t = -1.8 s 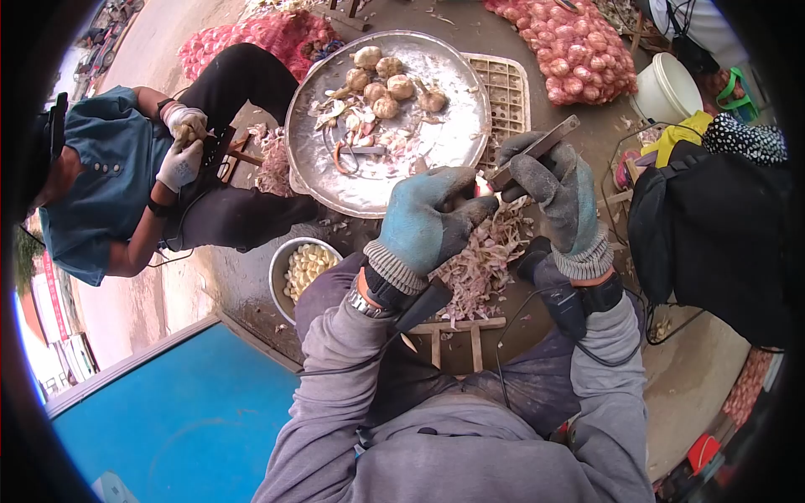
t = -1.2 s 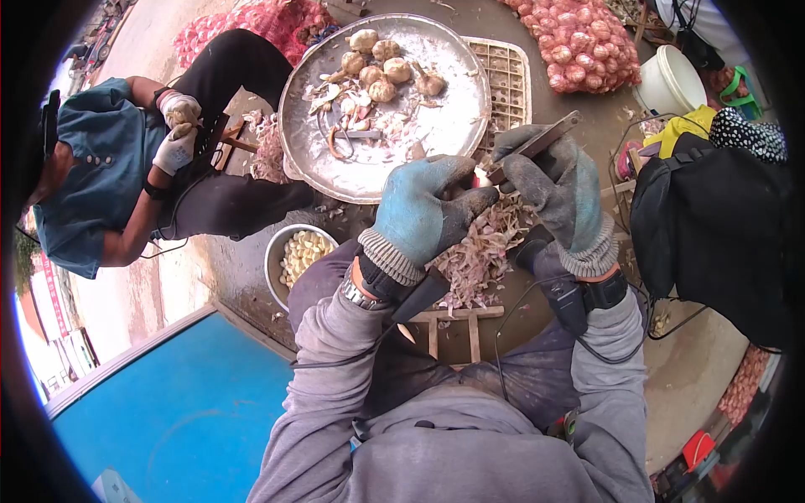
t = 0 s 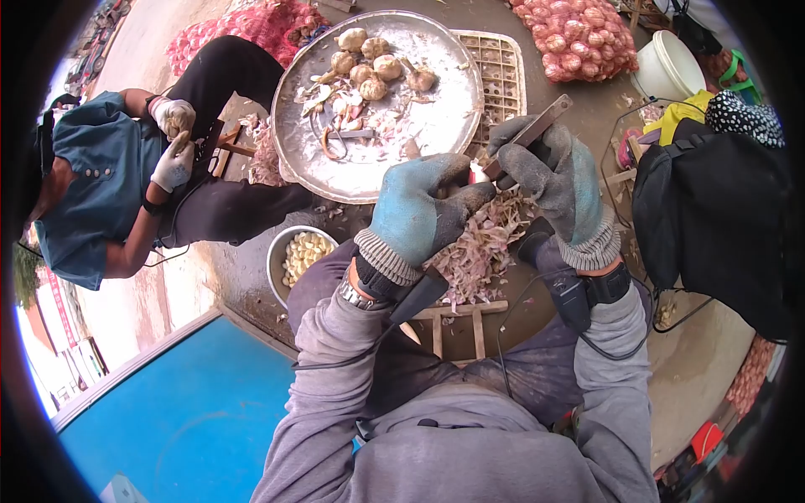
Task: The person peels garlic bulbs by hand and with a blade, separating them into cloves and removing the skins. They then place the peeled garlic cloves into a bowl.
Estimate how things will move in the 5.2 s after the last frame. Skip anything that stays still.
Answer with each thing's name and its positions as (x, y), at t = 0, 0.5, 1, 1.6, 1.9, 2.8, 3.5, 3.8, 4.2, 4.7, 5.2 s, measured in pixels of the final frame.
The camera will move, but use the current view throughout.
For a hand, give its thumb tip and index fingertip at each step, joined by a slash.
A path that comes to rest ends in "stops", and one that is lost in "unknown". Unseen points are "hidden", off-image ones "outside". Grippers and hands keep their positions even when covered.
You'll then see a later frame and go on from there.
flat metal blade knife: (530, 135) (532, 132) (544, 130) (532, 137) (532, 138) (540, 132) (522, 138) (519, 144) (516, 147) stops
pale garlic clove: (478, 172) (479, 169) (480, 163) (475, 164) (475, 165) (483, 163) (469, 164) (467, 165) (465, 163) (466, 160) (468, 156)
left hand: (479, 197)/(470, 177) (482, 192)/(476, 170) (495, 184)/(491, 164) (481, 180)/(481, 165) (484, 185)/(479, 166) (491, 173)/(490, 158) (470, 173)/(468, 156) (463, 177)/(462, 158) (460, 182)/(460, 164) (461, 181)/(456, 171) (464, 189)/(459, 176)
right hand: (506, 152)/(500, 136) (512, 143)/(503, 135) (527, 136)/(514, 129) (514, 152)/(506, 129) (508, 156)/(502, 135) (526, 136)/(512, 127) (491, 160)/(489, 135) (488, 167)/(485, 146) (483, 171)/(482, 142) (482, 170)/(479, 141) (488, 166)/(485, 140)

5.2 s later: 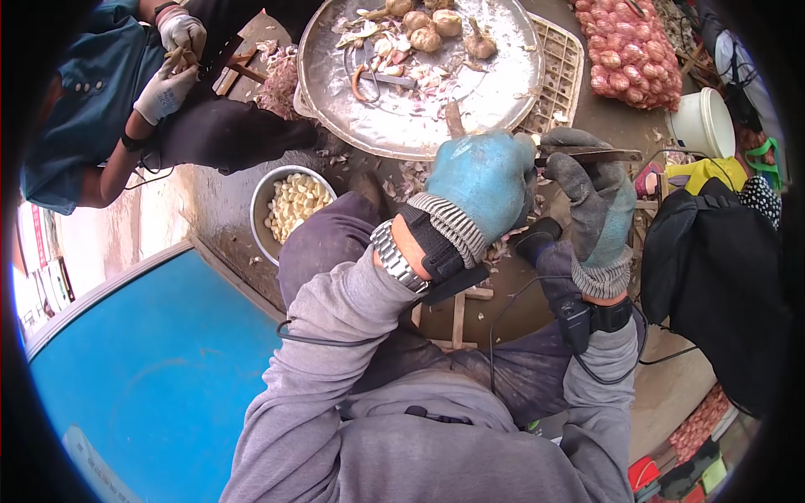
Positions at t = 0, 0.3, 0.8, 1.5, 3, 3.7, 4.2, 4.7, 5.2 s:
flat metal blade knife: (589, 156) (594, 155) (611, 149) (633, 156) (642, 160) (527, 188) (491, 185) (497, 188) (466, 183)
pale garlic clove: (536, 142) (538, 144) (543, 159) (555, 154) (555, 143) (245, 204) hidden hidden hidden
pinkish garlic bulb with stem: hidden hidden hidden hidden (522, 210) (255, 250) (224, 269) (285, 245) (282, 250)
left hand: (522, 175)/(519, 159) (528, 176)/(525, 161) (540, 172)/(538, 148) (559, 175)/(556, 150) (561, 153)/(563, 131) (248, 211)/(254, 195) (209, 243)/(215, 227) (280, 228)/(279, 221) (306, 223)/(303, 220)
right hand: (561, 161)/(562, 134) (558, 161)/(561, 140) (591, 149)/(579, 137) (619, 159)/(597, 143) (639, 167)/(613, 155) (511, 216)/(511, 200) (478, 203)/(477, 190) (487, 207)/(482, 196) (455, 203)/(453, 194)

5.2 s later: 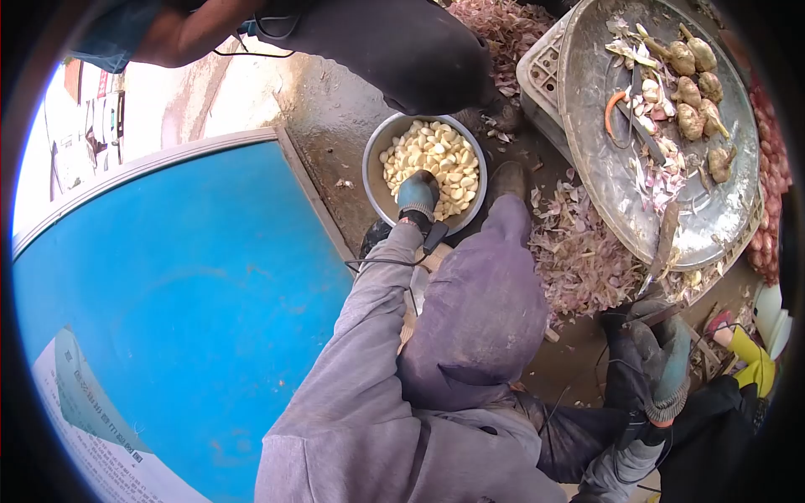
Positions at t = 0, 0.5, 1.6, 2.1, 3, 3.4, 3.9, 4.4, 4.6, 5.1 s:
flat metal blade knife: (657, 316) (652, 340) (632, 331) (624, 363) (697, 435) (708, 364) (728, 285) hidden hidden hidden
pinkish garlic bulb with stem: (411, 221) (406, 225) hidden (405, 232) (512, 460) (609, 446) (713, 307) (709, 279) (722, 338) (708, 356)
left hand: (433, 183)/(430, 178) (410, 200)/(412, 191) (423, 187)/(424, 190) (403, 209)/(406, 207) (533, 453)/(556, 455) (642, 442)/(676, 420) (727, 315)/(759, 273) (751, 229)/(747, 241) (753, 236)/(745, 264) (738, 364)/(738, 336)
right hand: (638, 326)/(640, 312) (634, 350)/(638, 334) (615, 345)/(620, 327) (609, 377)/(613, 362) (668, 454)/(680, 425) (688, 381)/(705, 362) (715, 307)/(724, 294) (744, 308)/(743, 296) (720, 415)/(749, 385) (706, 406)/(710, 359)

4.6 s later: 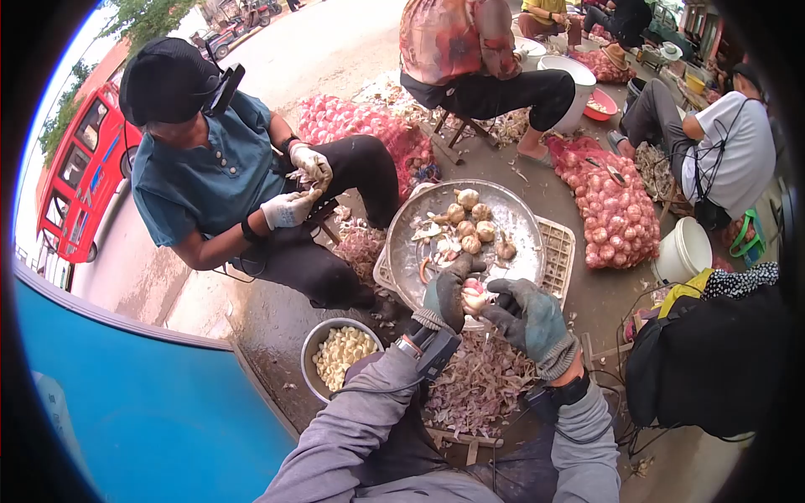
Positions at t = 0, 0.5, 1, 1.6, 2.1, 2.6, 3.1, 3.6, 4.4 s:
pinkish garlic bulb with stem: (474, 297) (494, 313) (512, 327) (506, 312) (529, 308) (536, 317) (544, 315) (542, 312) (545, 322)
pink-skinned garlic clove: hidden hidden hidden (544, 320) (562, 314) hidden hidden hidden hidden
left hand: (463, 257)/(485, 270) (522, 297)/(528, 294) (508, 291)/(521, 298) (500, 278)/(516, 291) (542, 319)/(542, 288) (549, 336)/(550, 299) (553, 332)/(557, 298) (550, 330)/(552, 297) (551, 335)/(552, 309)
right hand: (492, 309)/(497, 287) (518, 326)/(515, 317) (525, 319)/(516, 329) (557, 301)/(530, 309) (548, 312)/(541, 303) (560, 313)/(547, 315) (576, 315)/(552, 314) (570, 311)/(555, 307) (569, 316)/(554, 325)

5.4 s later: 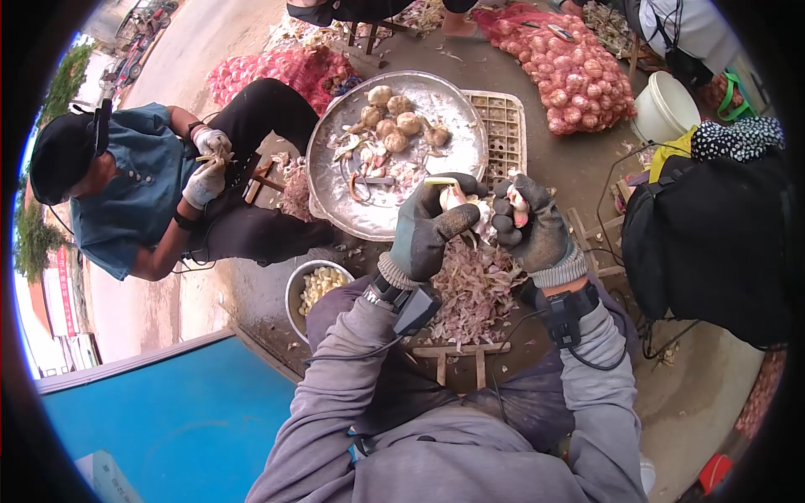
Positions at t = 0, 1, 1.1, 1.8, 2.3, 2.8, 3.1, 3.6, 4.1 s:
pinkish garlic bulb with stem: (455, 200) (480, 214) (478, 216) (474, 212) (478, 221) (468, 215) (453, 213) (453, 210) (446, 205)
pink-skinned garlic clove: (519, 213) (513, 216) (511, 217) (507, 234) (506, 238) (504, 242) (502, 248) (502, 247) (498, 225)
left hand: (474, 215)/(471, 183) (486, 236)/(483, 202) (487, 238)/(485, 203) (487, 228)/(479, 192) (489, 236)/(484, 205) (483, 233)/(475, 198) (462, 231)/(459, 195) (473, 220)/(467, 196) (461, 218)/(458, 196)
right hand: (532, 184)/(505, 193) (493, 217)/(488, 208) (490, 223)/(483, 211) (508, 202)/(502, 227) (493, 206)/(488, 226) (499, 208)/(482, 211) (492, 217)/(475, 210) (490, 217)/(473, 215) (479, 229)/(469, 212)

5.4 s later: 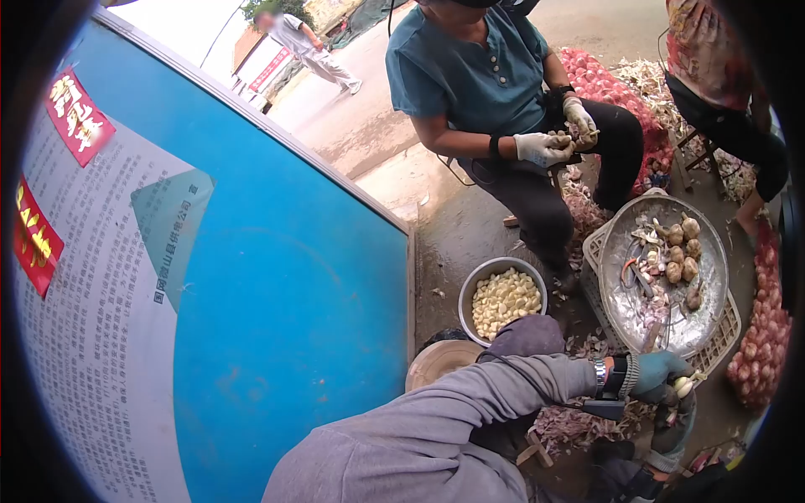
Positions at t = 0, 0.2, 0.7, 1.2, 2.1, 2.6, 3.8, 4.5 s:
pink-skinned garlic clove: (672, 416) (673, 416) (680, 418) (681, 417) (682, 413) (677, 423) (686, 427) hidden
left hand: (677, 396)/(680, 384) (681, 392)/(685, 384) (684, 386)/(689, 378) (674, 391)/(679, 379) (671, 392)/(690, 372) (664, 403)/(687, 383) (682, 399)/(700, 377) (667, 399)/(687, 377)
right hand: (689, 394)/(680, 382) (688, 395)/(684, 379) (692, 405)/(694, 383) (675, 407)/(694, 385) (699, 389)/(691, 380) (696, 398)/(684, 388) (706, 407)/(698, 392) (693, 403)/(692, 390)

